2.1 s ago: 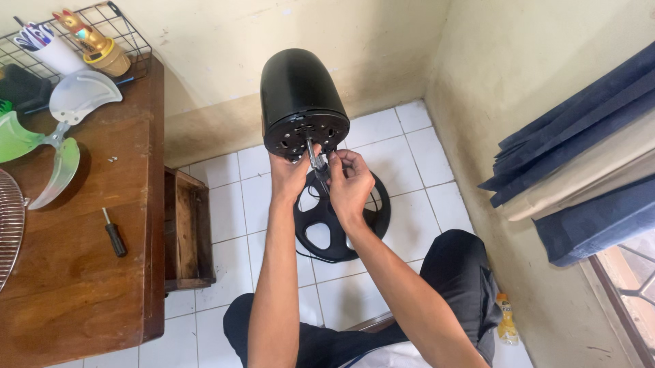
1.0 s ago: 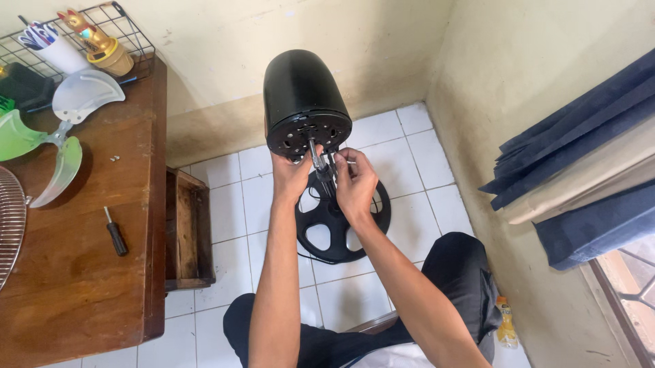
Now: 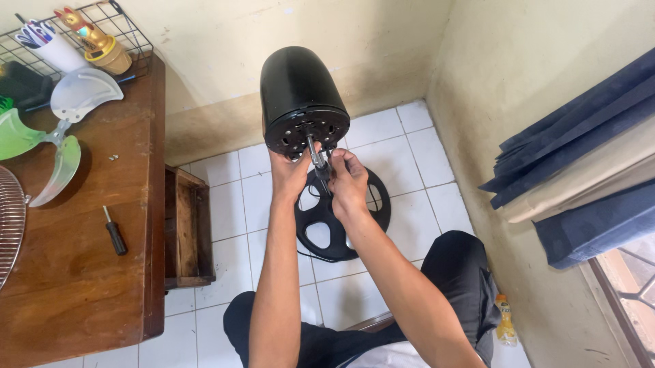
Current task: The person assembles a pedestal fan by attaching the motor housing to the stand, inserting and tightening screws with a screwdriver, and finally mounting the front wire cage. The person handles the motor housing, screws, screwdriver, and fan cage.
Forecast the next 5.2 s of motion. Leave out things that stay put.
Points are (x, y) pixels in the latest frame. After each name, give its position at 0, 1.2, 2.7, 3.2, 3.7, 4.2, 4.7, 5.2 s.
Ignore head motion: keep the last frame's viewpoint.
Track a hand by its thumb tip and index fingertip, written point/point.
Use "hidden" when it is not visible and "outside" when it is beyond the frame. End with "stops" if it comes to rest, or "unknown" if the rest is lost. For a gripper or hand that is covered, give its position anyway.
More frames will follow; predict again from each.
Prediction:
black-handled screwdriver: (114, 232) (114, 232) (114, 232) (114, 232) (114, 232) (108, 234) (97, 234) (172, 229)
left hand: (319, 145)/(292, 124) (322, 114)/(311, 82) (278, 232)/(243, 207) (210, 240)/(172, 222) (118, 231)/(86, 230) (114, 239)/(98, 240) (101, 241)/(94, 240) (185, 238)/(180, 231)
right hand: (336, 153)/(332, 155) (335, 149)/(337, 146) (301, 238)/(305, 198) (224, 247)/(218, 206) (133, 264)/(115, 232) (138, 251)/(129, 232) (178, 252)/(179, 229) (270, 234)/(267, 222)

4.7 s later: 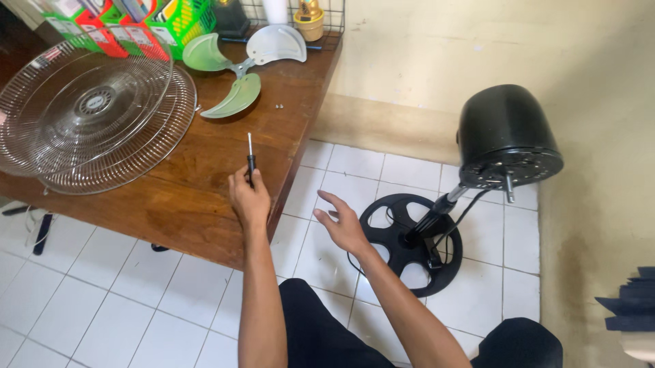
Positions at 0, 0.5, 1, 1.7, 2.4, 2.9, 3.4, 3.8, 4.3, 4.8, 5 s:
black-handled screwdriver: (251, 163) (321, 189) (475, 235) (514, 227) (515, 224) (515, 229) (514, 223) (528, 224) (516, 225) (508, 220) (521, 224)
left hand: (257, 171)/(250, 167) (335, 202)/(328, 194) (482, 253)/(481, 244) (517, 224)/(511, 208) (518, 221)/(512, 206) (506, 223)/(505, 209) (544, 112)/(530, 81) (538, 139)/(535, 100) (529, 144)/(530, 103) stops
right hand: (316, 211)/(319, 191) (417, 236)/(413, 223) (494, 266)/(493, 255) (527, 252)/(526, 240) (525, 248)/(525, 238) (524, 251)/(536, 238) (528, 240)/(523, 231) (534, 234)/(538, 227) (521, 230)/(518, 230) (519, 228)/(506, 231) (520, 228)/(530, 230)

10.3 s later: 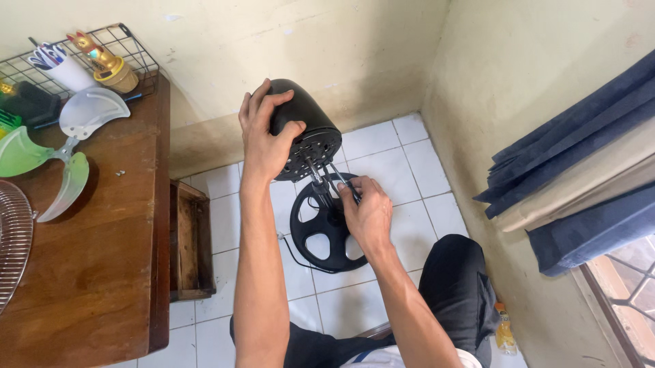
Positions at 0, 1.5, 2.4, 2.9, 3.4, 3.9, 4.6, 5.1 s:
left hand: (299, 128)/(291, 98) (313, 140)/(304, 119) (312, 141)/(304, 121) (309, 141)/(303, 121) stops

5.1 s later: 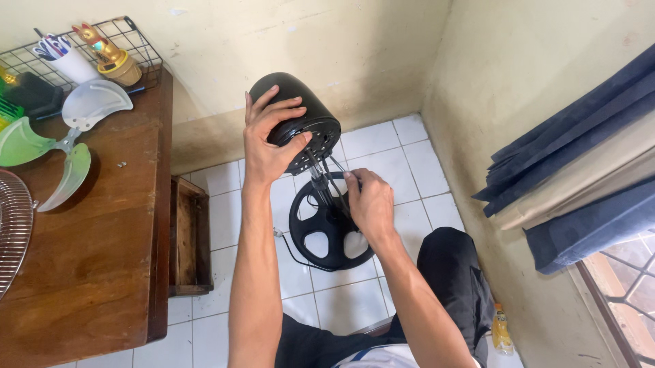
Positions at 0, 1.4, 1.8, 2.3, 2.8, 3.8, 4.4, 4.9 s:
left hand: (307, 134)/(303, 117) (311, 136)/(304, 118) (309, 135)/(303, 117) (315, 135)/(304, 115) (320, 131)/(307, 110) (321, 132)/(308, 110) stops
right hand: (348, 173)/(352, 173) (345, 178)/(351, 175) (341, 183)/(348, 174) (345, 188)/(350, 169) (347, 184)/(351, 171) (340, 191)/(347, 171) (345, 185)/(346, 169) (346, 186)/(349, 173)

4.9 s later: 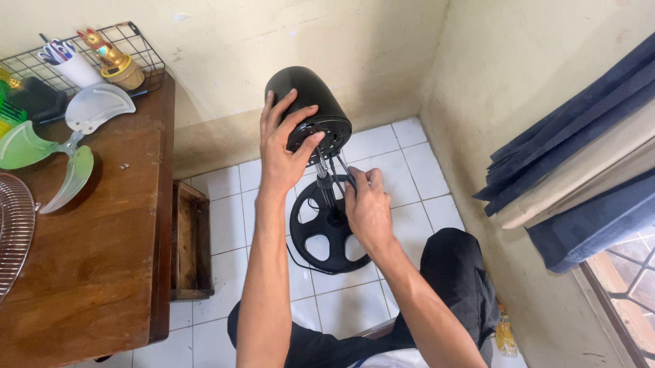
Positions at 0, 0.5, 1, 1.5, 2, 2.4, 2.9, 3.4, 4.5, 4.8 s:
left hand: (321, 134)/(314, 111) (321, 134)/(312, 109) (320, 144)/(314, 112) (317, 139)/(311, 108) (308, 149)/(262, 122) (314, 181)/(332, 163) (313, 160)/(341, 144) (313, 155)/(334, 151) (307, 154)/(251, 107) (309, 155)/(267, 98)
right hand: (349, 185)/(352, 171) (351, 186)/(358, 166) (351, 181)/(350, 166) (348, 178)/(353, 168) (345, 184)/(348, 169) (349, 183)/(351, 163) (351, 177)/(354, 160) (345, 179)/(346, 163) (345, 174)/(351, 155) (347, 174)/(350, 159)

